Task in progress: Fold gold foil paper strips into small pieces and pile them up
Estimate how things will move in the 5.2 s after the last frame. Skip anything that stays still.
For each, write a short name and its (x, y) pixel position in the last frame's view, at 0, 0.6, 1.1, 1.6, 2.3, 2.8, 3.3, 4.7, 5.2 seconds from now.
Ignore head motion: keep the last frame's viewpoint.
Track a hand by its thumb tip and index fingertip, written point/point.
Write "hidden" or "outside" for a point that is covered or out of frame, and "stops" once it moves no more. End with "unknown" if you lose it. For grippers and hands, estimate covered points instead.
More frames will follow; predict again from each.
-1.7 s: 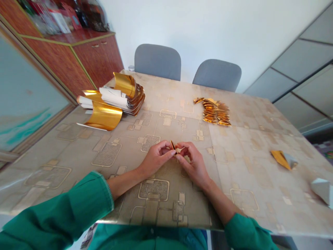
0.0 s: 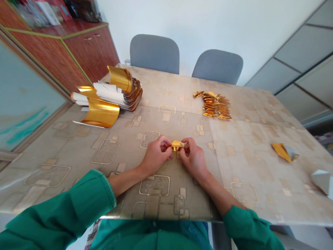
small folded gold foil piece: (177, 145) (176, 146) (177, 145) (177, 145) (176, 145) (204, 130) (224, 122) (226, 119) (227, 120)
left hand: (172, 149)/(171, 147) (170, 150)/(173, 144) (171, 149)/(174, 141) (172, 150)/(174, 140) (170, 149)/(176, 142) (174, 150)/(177, 139) (175, 150)/(178, 143) (175, 150)/(179, 150) (175, 150)/(179, 151)
right hand: (183, 148)/(181, 144) (184, 149)/(180, 148) (184, 148)/(181, 147) (183, 146)/(181, 147) (182, 147)/(180, 145) (212, 130)/(211, 131) (231, 122)/(231, 122) (227, 122)/(230, 122) (234, 124)/(234, 121)

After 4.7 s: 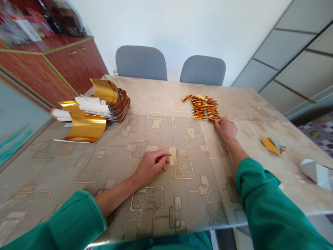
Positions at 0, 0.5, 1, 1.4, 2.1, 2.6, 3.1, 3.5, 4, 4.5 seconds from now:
gold foil sheet with white back: (105, 90) (105, 90) (105, 90) (105, 90) (105, 90) (105, 90) (105, 90) (105, 90) (103, 90) (130, 113)
left hand: (167, 158)/(172, 157) (167, 158)/(172, 157) (166, 158)/(172, 158) (167, 158)/(172, 158) (167, 158)/(172, 158) (166, 158)/(172, 158) (164, 158)/(172, 158) (94, 118)/(103, 116) (90, 86)/(85, 92) unknown
right hand: (217, 122)/(220, 122) (224, 124)/(224, 121) (221, 119)/(220, 119) (223, 118)/(222, 117) (221, 123)/(222, 123) (221, 122)/(222, 124) (218, 124)/(218, 125) (223, 129)/(219, 131) (179, 148)/(176, 150) (180, 147)/(178, 149)

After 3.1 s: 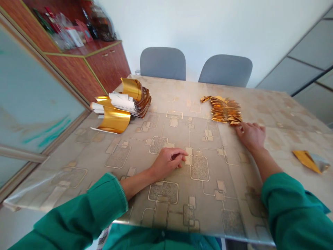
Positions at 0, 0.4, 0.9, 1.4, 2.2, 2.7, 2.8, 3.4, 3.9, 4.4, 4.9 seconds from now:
gold foil sheet with white back: (132, 88) (132, 88) (131, 88) (152, 110) (194, 153) (186, 160) (186, 159) (185, 152) stops
left hand: (181, 156)/(188, 157) (123, 112)/(130, 111) (120, 85)/(116, 89) unknown
right hand: (239, 128)/(239, 129) (246, 134)/(242, 136) (197, 148)/(194, 150) (198, 148)/(195, 149) (201, 147)/(197, 148) (198, 163)/(189, 167) (198, 165)/(188, 167) (193, 158)/(187, 158) (193, 150)/(192, 142) (192, 149)/(191, 150) (190, 150)/(188, 146)

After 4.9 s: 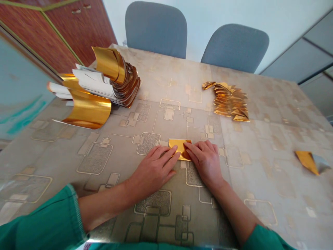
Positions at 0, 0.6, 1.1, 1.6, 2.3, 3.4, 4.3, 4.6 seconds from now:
left hand: (175, 168)/(180, 154) (174, 169)/(181, 156) (175, 170)/(182, 159) (169, 174)/(180, 161) (174, 173)/(181, 161) (176, 168)/(179, 162) (176, 161)/(173, 161) (177, 162)/(173, 162)
right hand: (186, 150)/(185, 144) (187, 148)/(185, 143) (188, 150)/(188, 149) (189, 154)/(189, 157) (188, 154)/(189, 157) (180, 169)/(180, 163) (190, 162)/(190, 165) (192, 168)/(192, 168)

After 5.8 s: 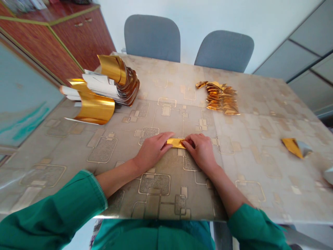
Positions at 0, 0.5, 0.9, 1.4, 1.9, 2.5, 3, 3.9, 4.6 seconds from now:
left hand: (171, 143)/(174, 135) (171, 143)/(174, 136) (172, 142)/(174, 139) (178, 161)/(181, 147) (179, 171)/(180, 148) (178, 170)/(180, 149) (168, 166)/(174, 147) (164, 161)/(170, 148) (162, 155)/(166, 148)
right hand: (184, 141)/(186, 144) (184, 140)/(185, 144) (183, 140)/(186, 144) (183, 140)/(186, 143) (185, 140)/(187, 143) (187, 146)/(185, 145) (184, 154)/(181, 150) (190, 155)/(186, 152) (185, 151)/(187, 154)

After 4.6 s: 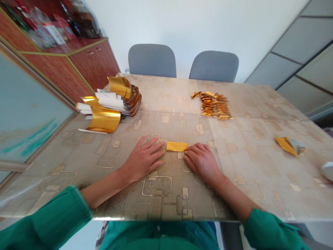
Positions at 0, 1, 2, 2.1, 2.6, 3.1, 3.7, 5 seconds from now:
left hand: (163, 159)/(166, 152) (173, 158)/(174, 153) (176, 163)/(175, 149) (176, 162)/(174, 148) (176, 161)/(174, 158) (176, 159)/(176, 158) (175, 156)/(172, 157) (172, 151)/(171, 152)
right hand: (184, 154)/(186, 157) (183, 156)/(182, 150) (183, 152)/(180, 149) (182, 151)/(181, 150) (184, 148)/(183, 146) (183, 148)/(183, 146) (184, 148)/(184, 144) (181, 149)/(185, 151)

